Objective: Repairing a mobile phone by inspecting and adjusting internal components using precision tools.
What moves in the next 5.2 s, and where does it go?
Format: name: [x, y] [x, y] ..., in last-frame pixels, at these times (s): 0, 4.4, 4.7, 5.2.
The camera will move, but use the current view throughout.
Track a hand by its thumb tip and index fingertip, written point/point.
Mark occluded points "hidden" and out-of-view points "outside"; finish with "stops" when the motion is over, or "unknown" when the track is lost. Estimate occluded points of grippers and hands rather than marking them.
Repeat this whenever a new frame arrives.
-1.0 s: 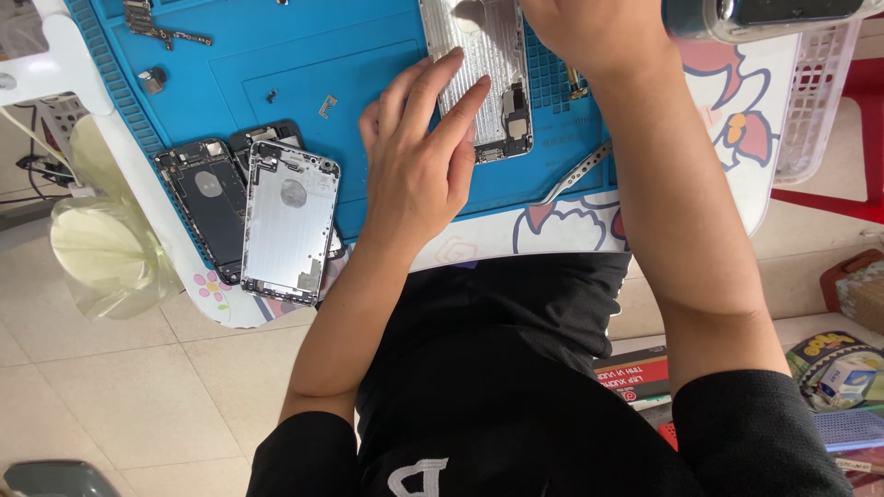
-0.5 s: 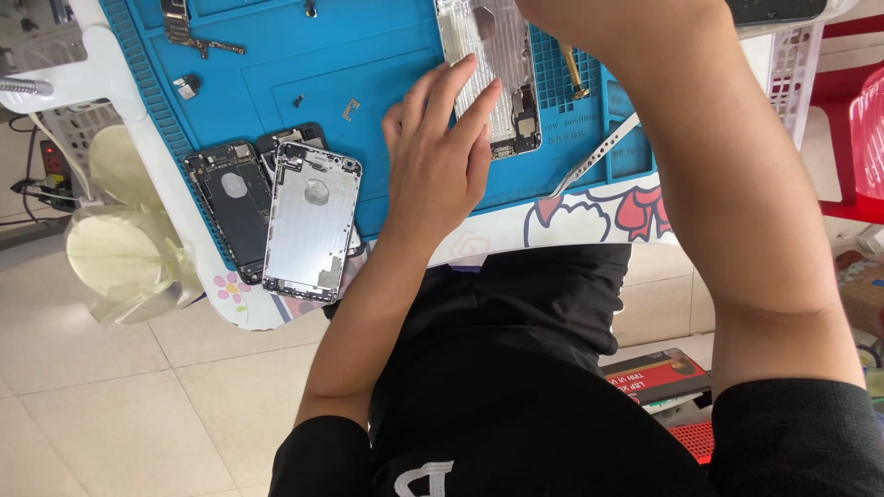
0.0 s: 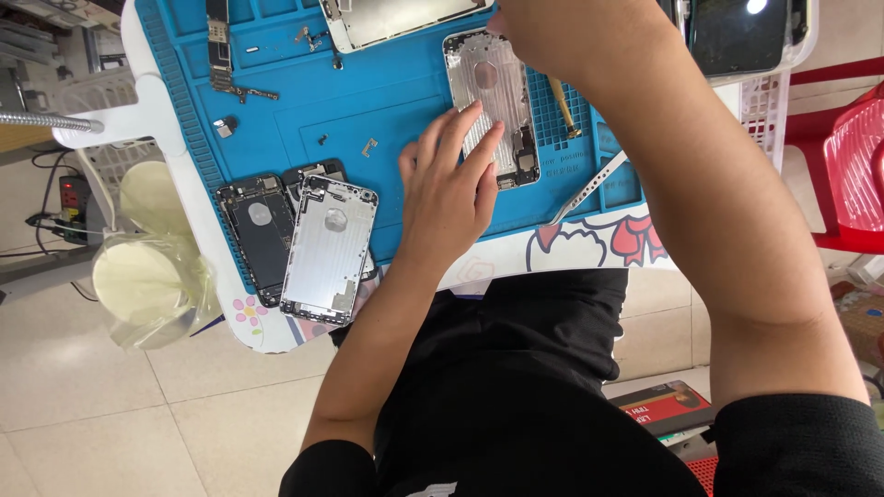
left hand: [490, 169]/[500, 127] [256, 89]/[249, 92] [462, 162]/[460, 141] [463, 163]/[462, 137]
right hand: [501, 14]/[511, 10] [482, 40]/[489, 28] [495, 28]/[505, 23] [510, 39]/[513, 35]

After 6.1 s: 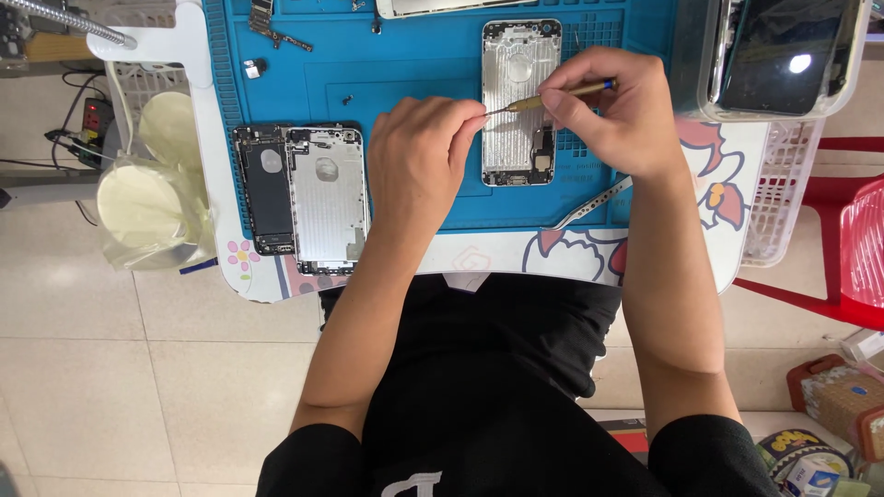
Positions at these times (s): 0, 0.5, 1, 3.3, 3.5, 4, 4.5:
gold precision screwdriver with blue end: [558, 95] [560, 72] [565, 63] hidden hidden hidden hidden
left hand: [483, 118]/[476, 113] [456, 101]/[442, 101] [512, 178]/[510, 156] [547, 212]/[542, 166] stops
right hand: [550, 96]/[551, 91] [553, 68]/[554, 67] [557, 64]/[563, 58] [513, 39]/[530, 45] [504, 46]/[529, 47] [495, 55]/[534, 63] [520, 49]/[540, 41]

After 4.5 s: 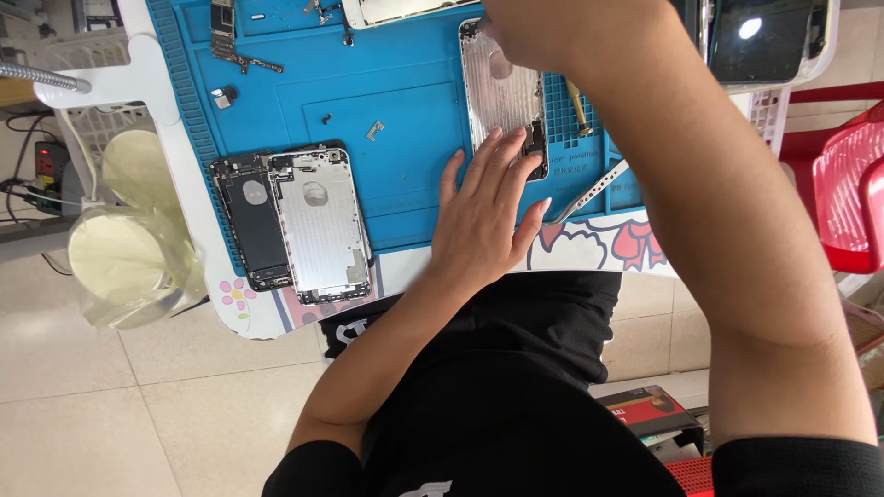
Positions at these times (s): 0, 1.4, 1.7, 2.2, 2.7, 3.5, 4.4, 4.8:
gold precision screwdriver with blue end: hidden [565, 62] [565, 65] [541, 96] [553, 80] [546, 79] [575, 75] [588, 73]
all-gold precision screwdriver: [576, 104] [576, 104] [576, 104] hidden hidden hidden hidden [556, 62]
left hand: [542, 203]/[531, 159] [539, 199]/[533, 163] [519, 185]/[513, 169] [476, 116]/[460, 99] [448, 103]/[428, 104] [434, 79]/[428, 73] [606, 348]/[634, 337] [576, 487]/[609, 467]
right hand: [496, 39]/[514, 28] [547, 65]/[557, 42] [551, 62]/[564, 41] [525, 97]/[532, 69] [529, 84]/[540, 60] [527, 78]/[539, 63] [568, 52]/[567, 36] [555, 79]/[555, 46]

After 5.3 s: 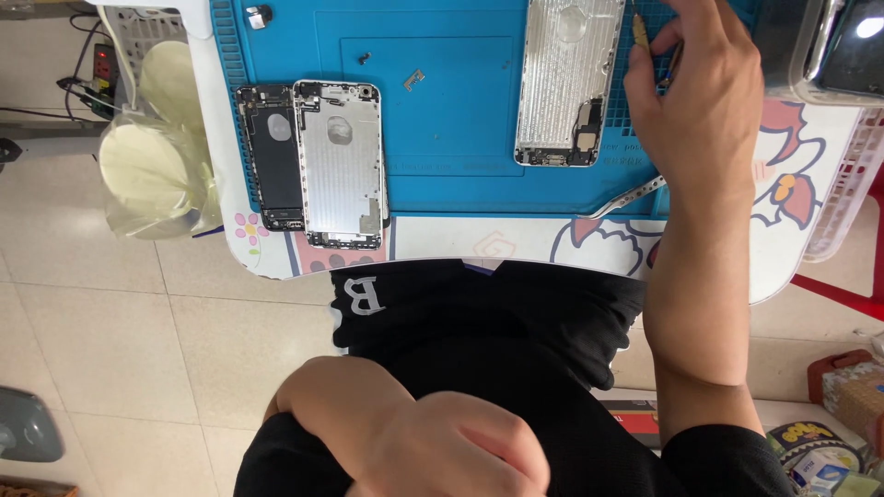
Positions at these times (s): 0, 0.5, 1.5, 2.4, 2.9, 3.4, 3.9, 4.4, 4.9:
all-gold precision screwdriver: [644, 44] [685, 20] [641, 135] [619, 133] [609, 122] [612, 116] [618, 138] [612, 144] [613, 144]
left hand: outside [507, 279]/[530, 278] [514, 212]/[527, 195] [526, 209]/[541, 197] [533, 204]/[545, 193] [544, 176]/[559, 157] [541, 176]/[557, 152] [540, 173]/[556, 147] [530, 182]/[563, 152]
right hand: [650, 56]/[659, 12] [685, 33]/[679, 23] [598, 157]/[593, 131] [583, 147]/[589, 138] [576, 134]/[587, 125] [580, 132]/[594, 120] [609, 144]/[596, 139] [609, 145]/[581, 139] [607, 148]/[582, 140]

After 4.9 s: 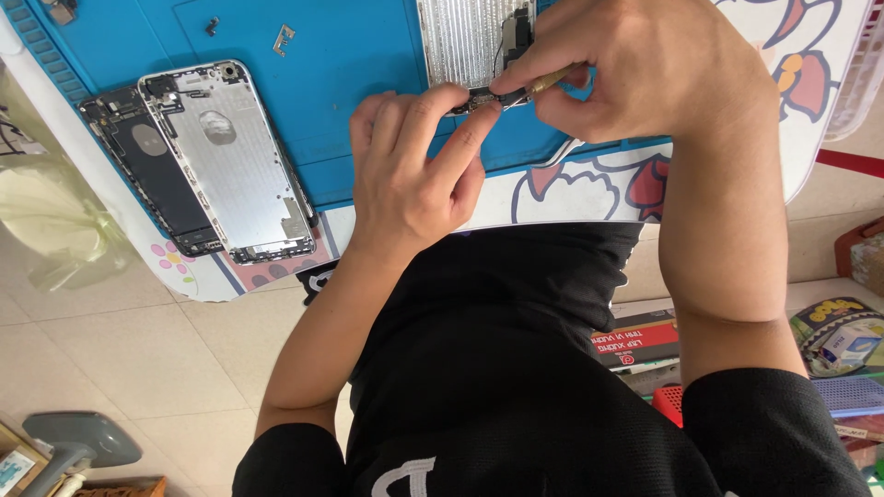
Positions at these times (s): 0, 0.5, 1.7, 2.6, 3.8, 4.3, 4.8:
all-gold precision screwdriver: [555, 77] [551, 80] [547, 87] [547, 84] [547, 87] [543, 92] [543, 94]

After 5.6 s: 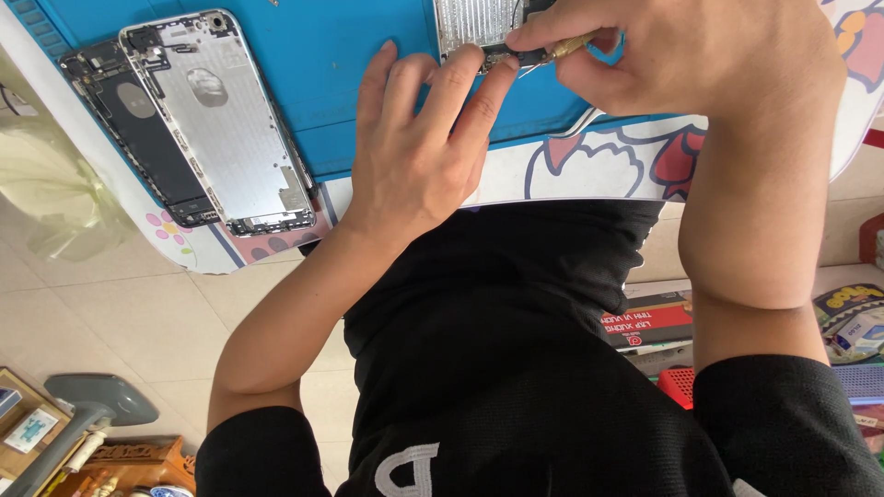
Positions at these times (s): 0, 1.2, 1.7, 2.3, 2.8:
right hand: [574, 28]/[551, 29] [571, 41]/[549, 38] [557, 52]/[552, 51] [577, 41]/[547, 40] [580, 36]/[546, 35]

